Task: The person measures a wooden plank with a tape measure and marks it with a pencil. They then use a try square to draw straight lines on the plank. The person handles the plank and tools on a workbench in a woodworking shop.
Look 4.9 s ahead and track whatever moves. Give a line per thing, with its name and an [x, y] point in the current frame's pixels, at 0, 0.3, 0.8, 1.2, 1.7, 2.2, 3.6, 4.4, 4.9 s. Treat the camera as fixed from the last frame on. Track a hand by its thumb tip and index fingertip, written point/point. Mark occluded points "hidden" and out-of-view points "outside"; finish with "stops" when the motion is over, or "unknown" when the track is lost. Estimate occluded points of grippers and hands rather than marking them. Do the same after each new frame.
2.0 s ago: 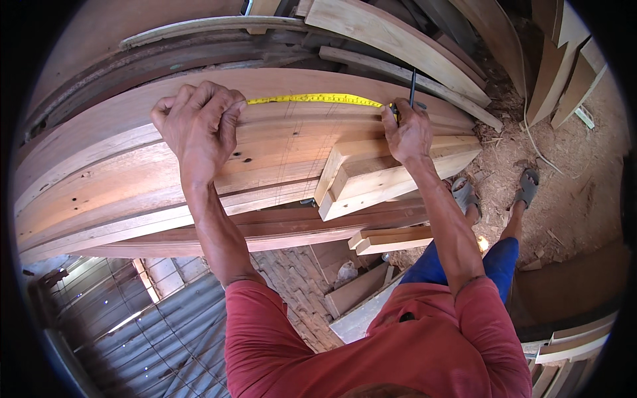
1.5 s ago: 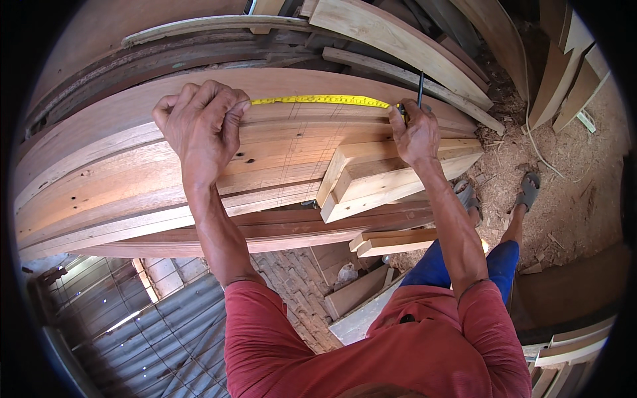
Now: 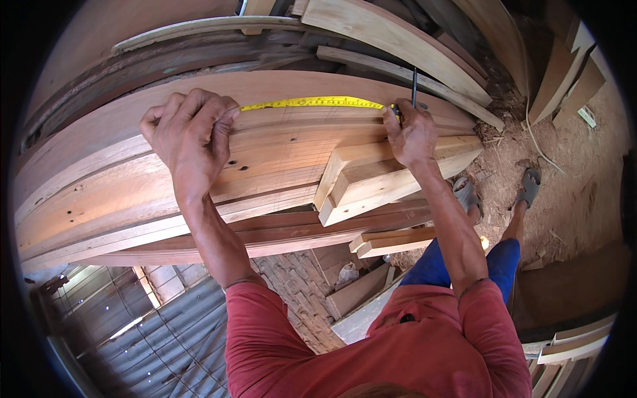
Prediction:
yellow and black tape measure: [394, 110] [392, 113] [388, 112] [472, 189] [540, 350] [512, 332] hidden hidden hidden
dark pencil: [414, 89] [411, 93] [406, 92] [491, 170] [547, 325] hidden [592, 326] hidden hidden
left hand: [234, 106]/[231, 107] [231, 105]/[228, 108] [232, 106]/[228, 109] [258, 94]/[239, 51] [311, 48]/[300, 25] [512, 282]/[519, 269] unknown
right hand: [386, 111]/[396, 111] [382, 113]/[392, 111] [378, 112]/[389, 107] [469, 190]/[475, 186] [550, 341]/[545, 334] [519, 331]/[511, 332] [593, 315]/[594, 310] unknown

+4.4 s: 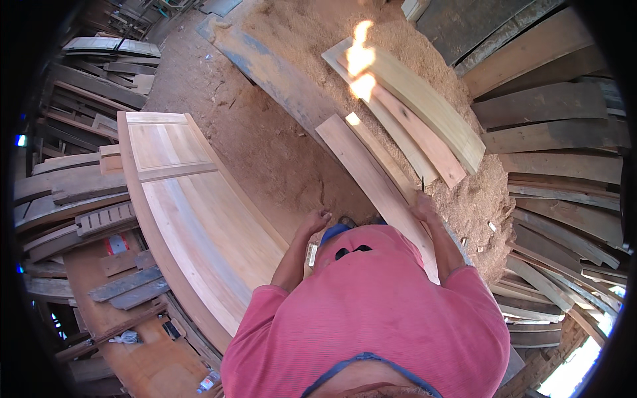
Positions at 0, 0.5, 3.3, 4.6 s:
dark pencil: [423, 186] [408, 184] [462, 260] hidden
long pale wooden plank: [400, 179] [389, 184] [408, 198] [409, 211]
left hand: [331, 215]/[328, 210] [327, 169]/[322, 167] [310, 88]/[304, 81] [311, 112]/[308, 93]
right hand: [409, 206]/[417, 195] [392, 207]/[402, 188] [448, 247]/[457, 250] [446, 271]/[460, 284]

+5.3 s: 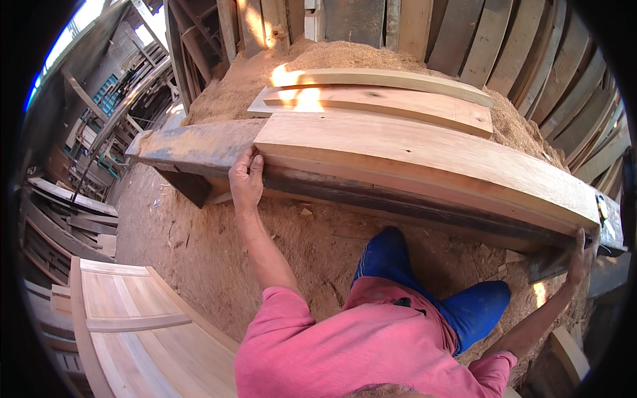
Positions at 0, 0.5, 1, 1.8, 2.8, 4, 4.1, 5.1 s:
long pale wooden plank: [438, 161] [434, 162] [432, 164] [474, 180] [478, 178] [418, 163] [418, 162] [501, 170]
left hand: [262, 153]/[257, 143] [269, 156]/[260, 144] [266, 156]/[258, 148] [246, 159]/[239, 151] [247, 163]/[242, 156] [269, 172]/[267, 167] [268, 172]/[266, 167] [257, 159]/[253, 155]
right hand: [582, 229]/[596, 224] [583, 231]/[596, 225] [583, 234]/[595, 230] [577, 231]/[591, 221] [574, 234]/[586, 226] [601, 236]/[604, 228] [600, 236]/[603, 228] [607, 225]/[611, 222]

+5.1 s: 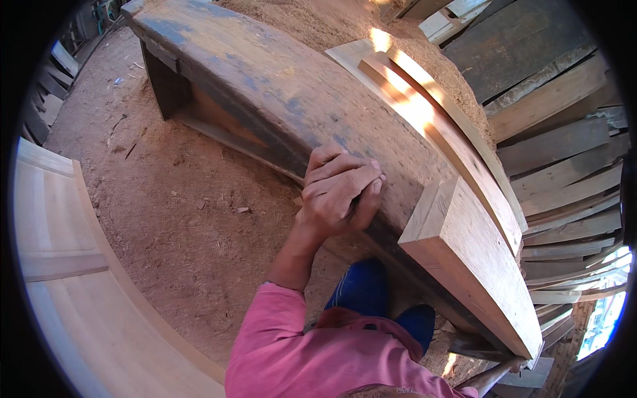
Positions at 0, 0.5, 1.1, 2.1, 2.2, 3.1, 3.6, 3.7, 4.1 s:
dark pencil: hidden hidden hidden hidden hidden [507, 374] [513, 375] [516, 368] [533, 351]
long pale wooden plank: [483, 264] [465, 262] [457, 243] [467, 264] [477, 273] [486, 290] [479, 277] stops
left hand: [375, 177]/[380, 171] [365, 172]/[374, 167] [394, 216]/[382, 195] [339, 170]/[319, 165] [335, 164]/[318, 160] [346, 171]/[333, 118] [336, 169]/[334, 97] [348, 174]/[346, 98] [360, 176]/[358, 99]
right hand: [532, 353]/[534, 351] [528, 354]/[529, 352] [520, 355]/[523, 351] [513, 352]/[515, 349] [516, 351]/[518, 348] [516, 353]/[521, 352] [519, 368]/[522, 364] [521, 363]/[524, 360] [528, 333]/[534, 340]

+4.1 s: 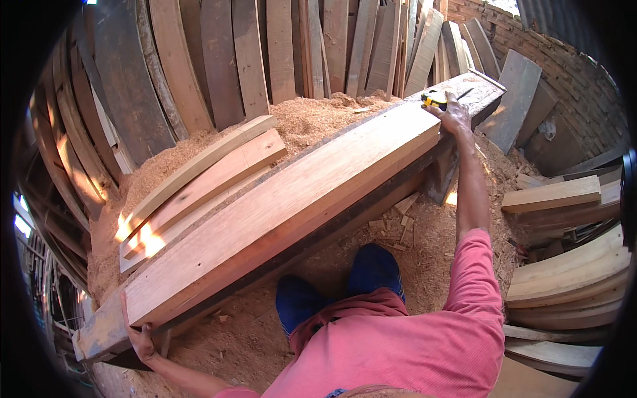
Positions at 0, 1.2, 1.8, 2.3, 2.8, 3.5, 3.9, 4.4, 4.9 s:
dark pencil: [463, 96] hidden [414, 69] hidden hidden [111, 271] [131, 270] [137, 273] [108, 278]
try square with black handle: hidden hidden [436, 74] [338, 114] [144, 248] [143, 309] [156, 310] [158, 310] [161, 305]
long pale wooden plank: [291, 202] [289, 203] [287, 206] [242, 234] [184, 273] stops
left hand: [146, 318]/[124, 295] [147, 327]/[125, 300] [146, 328]/[126, 300] [156, 321]/[146, 317] [159, 323]/[154, 316] [164, 324]/[148, 319] [189, 285]/[142, 309] [180, 272]/[140, 298] [183, 273]/[144, 281]
right hand: [429, 106]/[449, 92] [421, 103]/[423, 104] [414, 69]/[419, 74] unknown

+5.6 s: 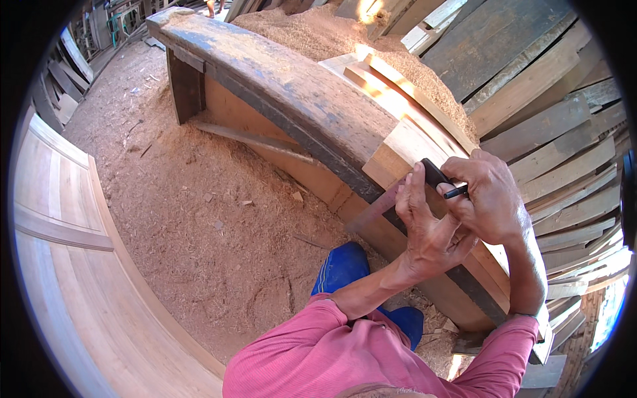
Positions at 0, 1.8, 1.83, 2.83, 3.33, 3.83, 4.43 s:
dark pencil: [458, 191] [494, 261] [493, 260] [479, 270] [561, 235] [513, 211] [458, 301]
try square with black handle: [410, 179] [449, 235] [448, 234] [442, 238] [491, 199] [450, 191] [390, 267]
left hand: [471, 225]/[465, 183] [418, 251]/[443, 241] [418, 249]/[443, 241] [426, 245]/[441, 245] [344, 270]/[337, 275] [405, 292]/[408, 282] [377, 269]/[400, 253]
right hand: [451, 194]/[453, 185] [479, 249]/[483, 244] [478, 249]/[482, 244] [470, 257]/[472, 251] [533, 210]/[533, 204] [490, 198]/[495, 195] [435, 292]/[437, 275]

